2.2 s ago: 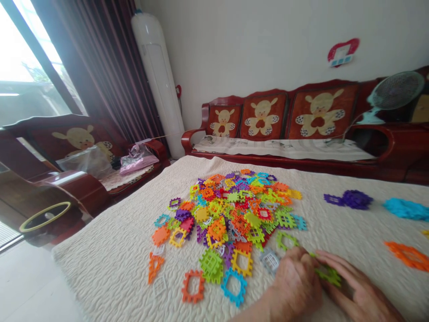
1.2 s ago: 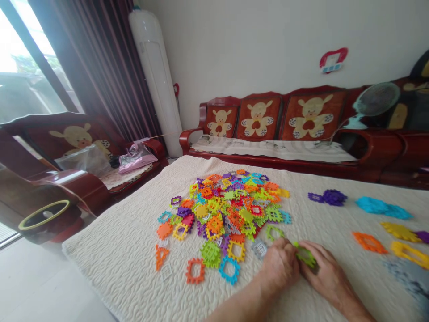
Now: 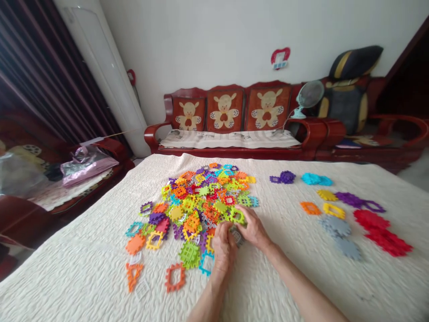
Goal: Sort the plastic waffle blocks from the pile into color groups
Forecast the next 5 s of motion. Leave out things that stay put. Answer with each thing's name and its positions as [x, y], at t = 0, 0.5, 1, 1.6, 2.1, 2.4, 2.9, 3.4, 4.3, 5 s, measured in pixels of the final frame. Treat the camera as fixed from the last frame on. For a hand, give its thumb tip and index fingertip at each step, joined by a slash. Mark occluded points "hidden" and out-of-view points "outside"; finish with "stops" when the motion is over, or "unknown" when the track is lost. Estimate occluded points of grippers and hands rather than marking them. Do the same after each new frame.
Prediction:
light green waffle block: [245, 200] [245, 200] [245, 200] [244, 200] [260, 196] [270, 198] [289, 191] [289, 192] stops
lime green square frame block: hidden hidden hidden hidden hidden hidden hidden hidden [215, 186] [280, 193]
left hand: [226, 231]/[233, 226] [241, 241]/[249, 238] [236, 241]/[245, 232] [242, 231]/[249, 231] [245, 231]/[252, 232] [245, 231]/[253, 232] [246, 231]/[251, 232] [240, 225]/[246, 224] [226, 215]/[224, 208] [229, 214]/[224, 208]
right hand: [238, 221]/[234, 207] [254, 220]/[247, 211] [254, 218]/[248, 211] [242, 203]/[248, 194] [257, 199]/[263, 190] [267, 200]/[271, 192] [288, 195]/[292, 189] [271, 192]/[271, 188] [214, 188]/[212, 189] [280, 197]/[276, 194]

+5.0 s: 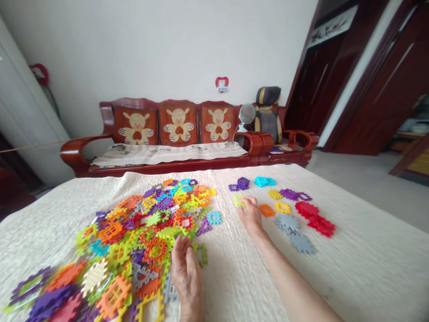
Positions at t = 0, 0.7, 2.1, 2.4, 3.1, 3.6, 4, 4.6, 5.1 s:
lime green square frame block: [239, 201] [226, 208] [212, 221] stops
light green solid block: [153, 219] [153, 219] [157, 213] [197, 201] [246, 200] stops
left hand: [188, 246]/[182, 237] [189, 246]/[183, 238] [182, 247]/[182, 236] [185, 250]/[183, 234] [186, 248]/[180, 237] [186, 249]/[183, 235] [191, 244]/[190, 228] [136, 252]/[151, 239] [182, 237]/[182, 232]
right hand: [240, 206]/[236, 203] [231, 214]/[229, 211] [162, 218]/[154, 211] [200, 208]/[196, 197] [251, 204]/[242, 190] [245, 249]/[235, 240] [245, 242]/[239, 238] stops

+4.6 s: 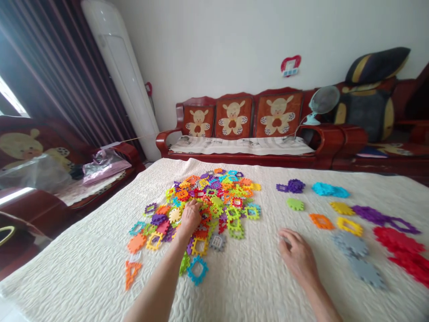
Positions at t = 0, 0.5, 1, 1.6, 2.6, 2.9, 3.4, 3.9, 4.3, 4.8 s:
green square frame block: [235, 225] [235, 225] [235, 225] [247, 230] [256, 222] [293, 201] [296, 203] stops
left hand: [196, 212]/[204, 207] [226, 214]/[226, 210] [228, 228]/[233, 224] [227, 231]/[229, 225] [227, 232]/[229, 226] [228, 232]/[230, 227] [227, 232]/[229, 227] [226, 232]/[230, 225] [235, 226]/[237, 218] [219, 239]/[222, 227]
right hand: [284, 239]/[278, 234] [285, 239]/[278, 232] [282, 238]/[275, 232] [248, 238]/[252, 224] [261, 232]/[263, 216] [293, 207]/[297, 198] [290, 212]/[292, 202] [273, 237]/[266, 228] [273, 236]/[266, 231] [273, 237]/[265, 232]

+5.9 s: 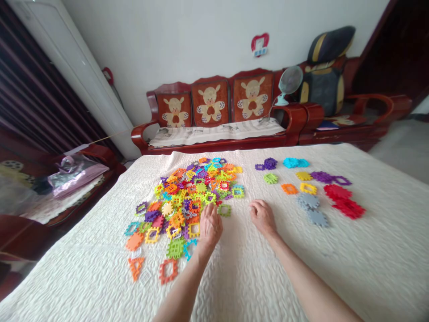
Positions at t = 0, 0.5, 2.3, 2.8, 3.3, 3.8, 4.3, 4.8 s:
left hand: [215, 214]/[217, 205] [211, 203]/[209, 200] unknown

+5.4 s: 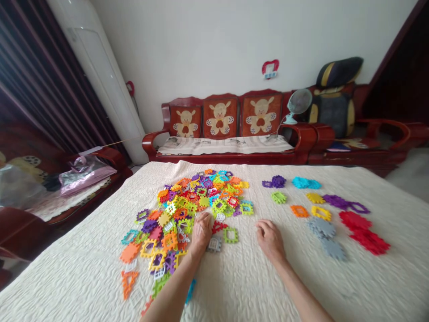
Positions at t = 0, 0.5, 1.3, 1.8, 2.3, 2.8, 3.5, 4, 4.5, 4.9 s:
orange triangle block: hidden hidden hidden hidden hidden hidden hidden hidden [228, 193] [248, 201]
left hand: [208, 220]/[215, 221] [207, 218]/[210, 214] [208, 217]/[211, 216] [207, 216]/[211, 216] [206, 216]/[211, 213] stops
right hand: [261, 228]/[255, 226] [261, 228]/[255, 226] [261, 229]/[255, 227] [260, 229]/[255, 227] [260, 230]/[255, 227] [261, 232]/[255, 229] [261, 231]/[254, 229] [245, 203]/[240, 200] [229, 192]/[228, 193] [251, 201]/[247, 200]

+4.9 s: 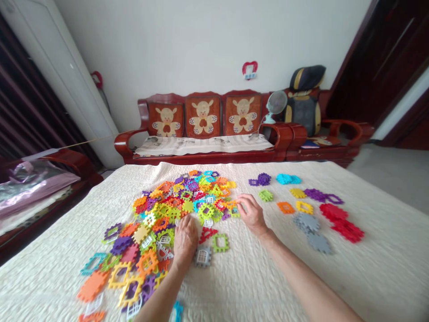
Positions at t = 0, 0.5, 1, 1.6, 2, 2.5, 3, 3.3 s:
orange triangle block: [237, 203] [271, 216] [269, 215] [280, 209] [280, 208] [278, 211] [276, 208] [276, 207]
right hand: [240, 203]/[236, 203] [279, 225]/[273, 219] [277, 223]/[276, 225] [284, 215]/[285, 219] [282, 212]/[282, 216] [282, 211]/[279, 204] [276, 215]/[276, 207] [277, 211]/[276, 202]

